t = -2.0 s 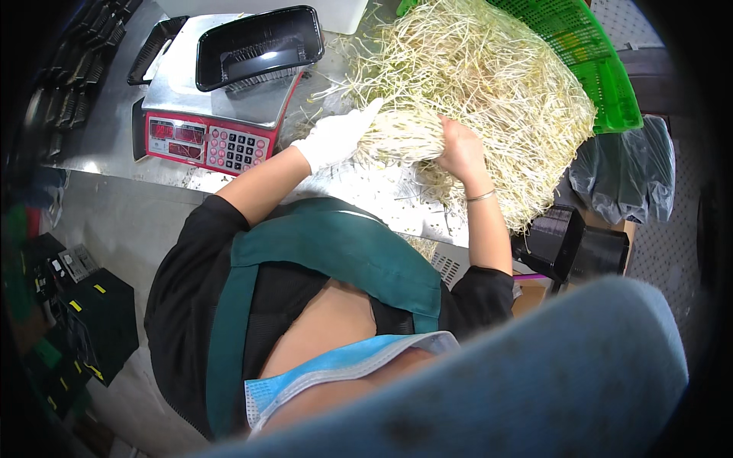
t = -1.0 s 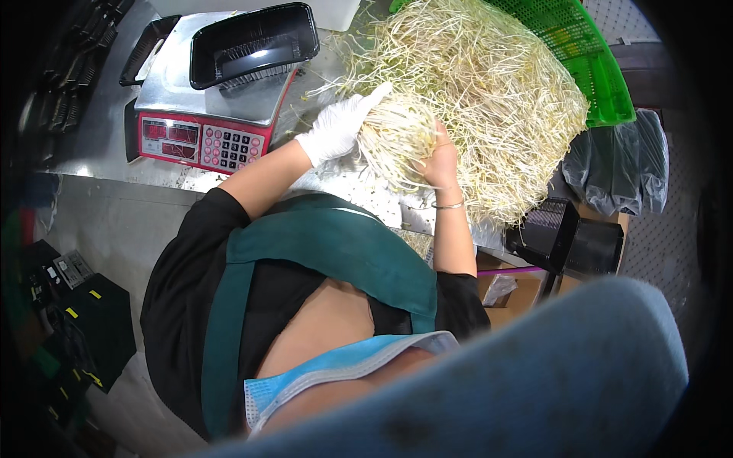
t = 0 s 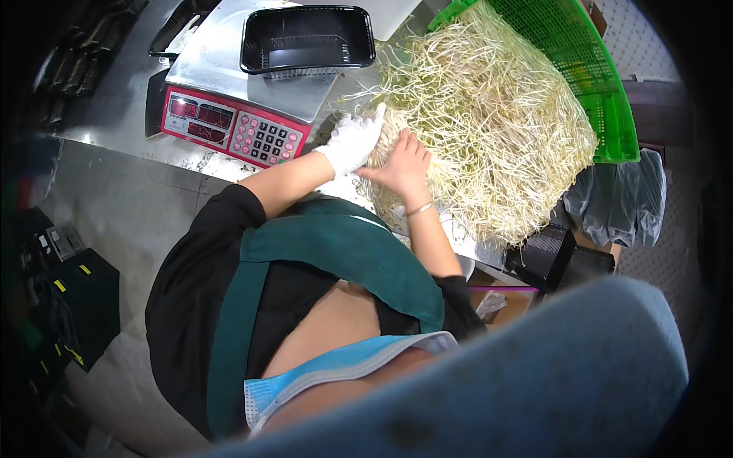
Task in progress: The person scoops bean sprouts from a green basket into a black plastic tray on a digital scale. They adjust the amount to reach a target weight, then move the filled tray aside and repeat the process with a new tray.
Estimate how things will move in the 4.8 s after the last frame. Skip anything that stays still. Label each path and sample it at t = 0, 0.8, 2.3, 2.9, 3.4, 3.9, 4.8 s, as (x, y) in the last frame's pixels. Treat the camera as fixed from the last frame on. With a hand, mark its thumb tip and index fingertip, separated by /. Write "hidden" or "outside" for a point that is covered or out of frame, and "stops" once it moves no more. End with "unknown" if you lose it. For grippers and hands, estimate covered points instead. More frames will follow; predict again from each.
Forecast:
black plastic tray: (307, 39) (334, 32) (317, 76) (292, 68) (309, 75) (305, 70) (277, 87)
bunch of bean sprouts: (387, 137) (438, 129) (338, 77) (297, 67) (329, 75) (322, 70) (293, 93)
left hand: (364, 147)/(377, 107) (303, 48)/(306, 11) (323, 99)/(326, 41) (275, 54)/outside (327, 94)/(338, 30) (309, 87)/(327, 20) (288, 102)/(299, 55)
right hand: (369, 169)/(416, 129) (433, 157)/(458, 125) (366, 97)/(388, 59) (402, 66)/(401, 38) (384, 88)/(372, 54) (421, 153)/(434, 119) (329, 50)/(336, 39)

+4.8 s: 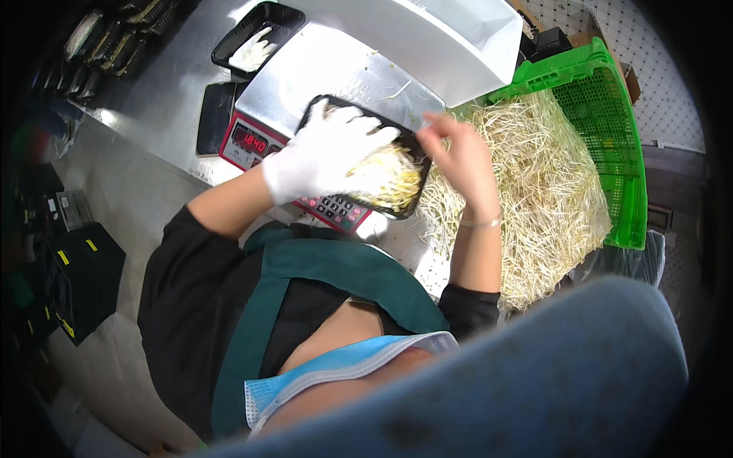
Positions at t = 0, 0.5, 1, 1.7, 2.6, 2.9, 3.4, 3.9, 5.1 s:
black plastic tray: (364, 156) (348, 142) (403, 153) (401, 151) (397, 147) (399, 152) (398, 149) (400, 151) (373, 127)
bunch of bean sprouts: (380, 169) (363, 152) (403, 154) (413, 158) (398, 154) (412, 159) (413, 157) (404, 153) (372, 128)
clear plastic lid: hidden hidden hidden hidden hidden (446, 16) (462, 22) (399, 147) (373, 127)
left hand: (374, 177)/(392, 130) (355, 165)/(377, 113) (375, 144)/(371, 75) (408, 168)/(423, 116) (400, 168)/(419, 118) (406, 184)/(422, 120) (409, 185)/(419, 118) (382, 150)/(396, 131) (327, 131)/(334, 145)
right hand: (420, 130)/(425, 116) (462, 189)/(480, 175) (497, 187)/(499, 169) (468, 176)/(465, 164) (399, 157)/(422, 140) (471, 33)/(479, 34) (491, 18)/(493, 19) (448, 172)/(452, 163) (415, 141)/(432, 119)

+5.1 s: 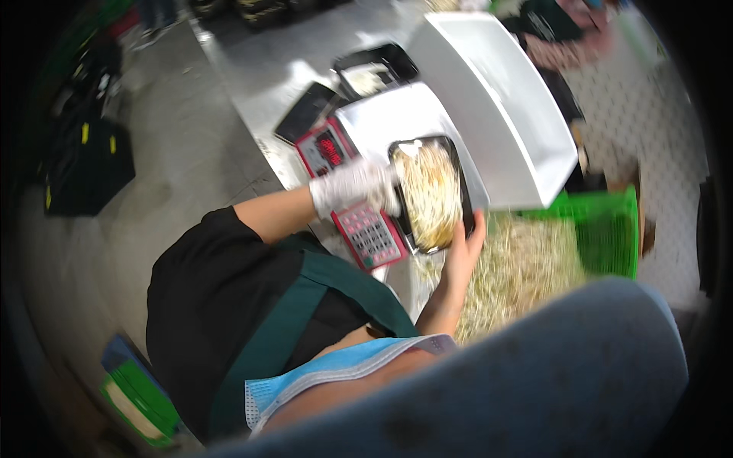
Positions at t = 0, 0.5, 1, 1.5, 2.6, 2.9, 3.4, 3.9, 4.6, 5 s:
black plastic tray: (431, 194) outside hidden hidden hidden hidden hidden hidden hidden hidden
black plastic tray: hidden hidden hidden (524, 441) (460, 212) stops
bunch of bean sprouts: hidden hidden hidden hidden (494, 319) (466, 311) (461, 310) (452, 310) stops
clear plastic lid: (431, 194) outside hidden hidden hidden hidden hidden hidden hidden hidden
stack of black trays: (488, 416) (488, 416) (488, 416) (488, 416) (488, 416) (488, 416) (494, 420) (461, 420) (487, 406) (487, 406)
left hand: (398, 178)/(396, 192) outside (395, 119)/(405, 87) (439, 317)/(466, 296) (431, 207)/(450, 173) (413, 315)/(462, 295) (440, 289)/(489, 276) (426, 287)/(472, 268) (428, 268)/(456, 258) (433, 275)/(461, 266)
right hand: (455, 219)/(474, 208) (447, 248)/(465, 237) (494, 413)/(506, 423) (490, 430)/(490, 434) (500, 334)/(515, 324) (448, 339)/(481, 337) (474, 399)/(485, 407) (449, 418)/(454, 427) (497, 343)/(515, 328) (533, 329)/(544, 317)

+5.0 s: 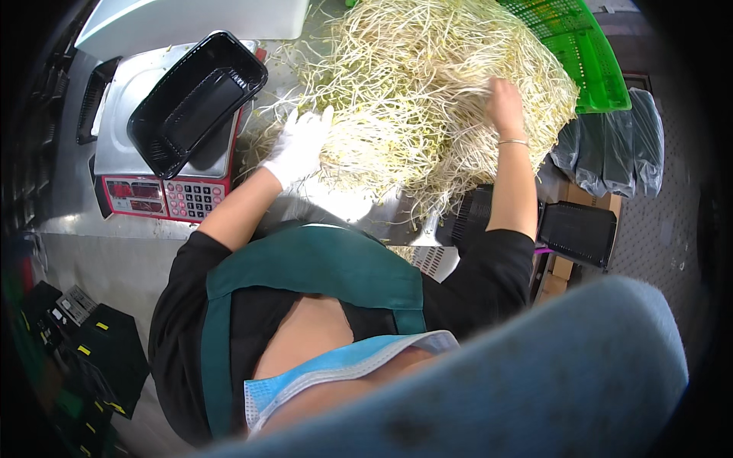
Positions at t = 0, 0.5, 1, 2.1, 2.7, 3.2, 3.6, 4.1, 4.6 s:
bunch of bean sprouts: (369, 149) (349, 159) (369, 129) (344, 166) (346, 142) (364, 147) (413, 112) (345, 142) (360, 122)
left hand: (314, 146)/(329, 109) (313, 161)/(340, 127) (329, 132)/(330, 111) (316, 173)/(337, 133) (329, 152)/(325, 105) (321, 157)/(334, 126) (319, 186)/(335, 166) (329, 170)/(328, 119) (165, 145)/(132, 126)
right hand: (493, 96)/(491, 74) (355, 130)/(374, 94) (413, 150)/(419, 114) (355, 130)/(382, 114) (362, 159)/(384, 118) (406, 150)/(402, 114) (422, 143)/(432, 119) (335, 180)/(375, 126) (372, 150)/(396, 107)

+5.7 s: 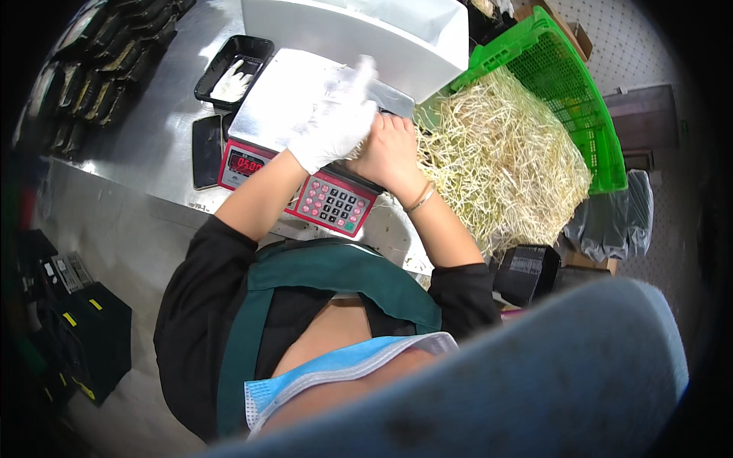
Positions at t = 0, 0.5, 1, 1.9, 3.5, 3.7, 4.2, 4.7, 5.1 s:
black plastic tray: (364, 147) (376, 144) (374, 145) (384, 156) (362, 143) (360, 138) (372, 160) (356, 135) (357, 135)
bunch of bean sprouts: (362, 144) (396, 152) (397, 149) (384, 156) (378, 147) (379, 146) (378, 160) (355, 135) (355, 136)
clear plastic lid: hidden hidden hidden hidden (365, 13) (397, 10) (396, 136) (361, 135) (356, 136)
left hand: (376, 118)/(371, 84) (389, 169)/(396, 114) (385, 163)/(404, 101) (328, 136)/(326, 72) (381, 171)/(383, 114) (384, 170)/(385, 106) (384, 136)/(398, 89) (342, 72)/(343, 72) (324, 93)/(326, 87)
right hand: (354, 159)/(373, 113) (430, 173)/(426, 152) (476, 217)/(486, 211) (464, 171)/(477, 147) (393, 29)/(400, 28) (421, 4)/(422, 4) (401, 124)/(399, 102) (411, 110)/(410, 109) (399, 119)/(396, 113)

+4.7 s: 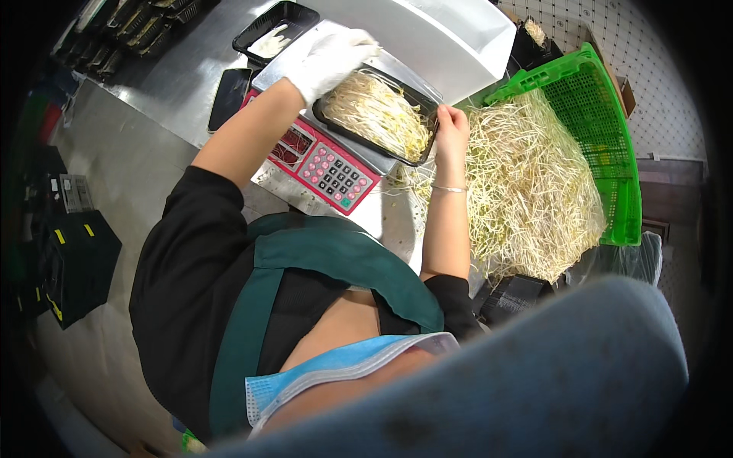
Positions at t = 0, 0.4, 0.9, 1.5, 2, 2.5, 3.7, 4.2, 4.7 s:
black plastic tray: (377, 114) (378, 115) (377, 111) (381, 104) (360, 95) hidden (117, 82) (117, 82) hidden
black plastic tray: hidden hidden hidden hidden hidden hidden (381, 110) (377, 113) (418, 141)
bunch of bean sprouts: (376, 114) (375, 115) (376, 111) (380, 105) (358, 96) hidden (114, 79) (114, 79) hidden
clear plastic lid: (379, 110) (374, 110) (375, 107) (379, 103) (350, 93) hidden (114, 79) (114, 79) hidden
left hand: (376, 49)/(378, 51) (356, 68)/(359, 64) (360, 64)/(363, 63) (327, 94)/(332, 114) (377, 121)/(383, 133) unknown
right hand: (439, 107)/(438, 107) (425, 112)/(424, 107) (431, 104)/(431, 103) (437, 108)/(454, 99) (427, 176)/(437, 150) (432, 162)/(437, 142) (386, 157)/(394, 129) (423, 192)/(453, 169) (527, 209)/(533, 192)

